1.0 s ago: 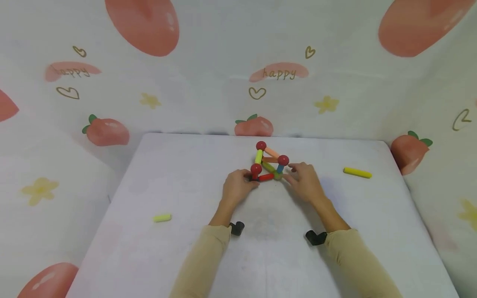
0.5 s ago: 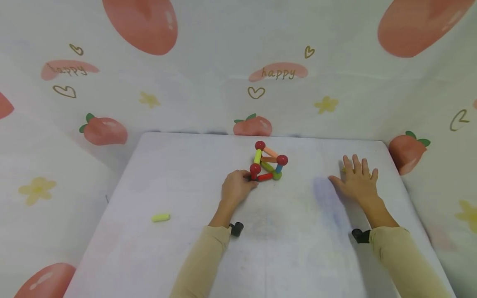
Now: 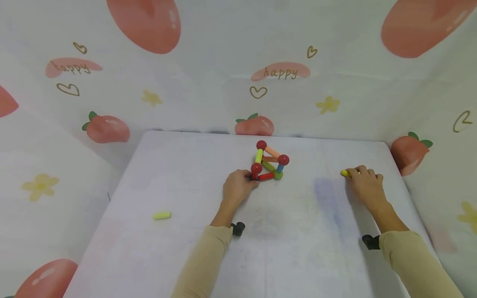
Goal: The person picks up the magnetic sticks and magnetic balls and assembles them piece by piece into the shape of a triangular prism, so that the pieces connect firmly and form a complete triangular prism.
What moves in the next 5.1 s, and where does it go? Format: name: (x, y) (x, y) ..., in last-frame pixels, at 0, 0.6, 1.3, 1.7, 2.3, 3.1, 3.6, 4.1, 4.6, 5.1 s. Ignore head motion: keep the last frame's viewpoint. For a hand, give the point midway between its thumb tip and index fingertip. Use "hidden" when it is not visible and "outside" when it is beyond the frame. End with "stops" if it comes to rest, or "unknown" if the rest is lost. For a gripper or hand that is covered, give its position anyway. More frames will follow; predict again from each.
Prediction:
long yellow magnetic stick: (353, 174) (299, 149) (270, 169) stops
left hand: (254, 180) (254, 180) (254, 180) (254, 180) (254, 180) (257, 162) (258, 162) (247, 162) (169, 191) (159, 210)
right hand: (348, 174) (295, 153) (265, 170) (267, 173) (263, 171) (276, 174) stops

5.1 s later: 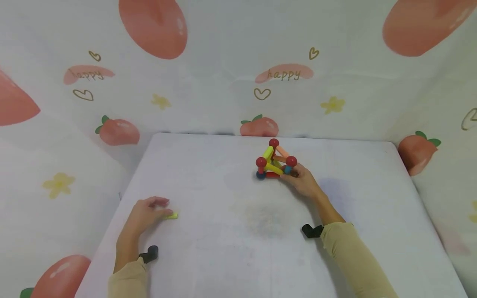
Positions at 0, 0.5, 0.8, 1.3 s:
short pale yellow magnetic stick: (170, 216) (189, 189) (239, 159) (277, 160)
left hand: (167, 208) (189, 190) (237, 161) (274, 160)

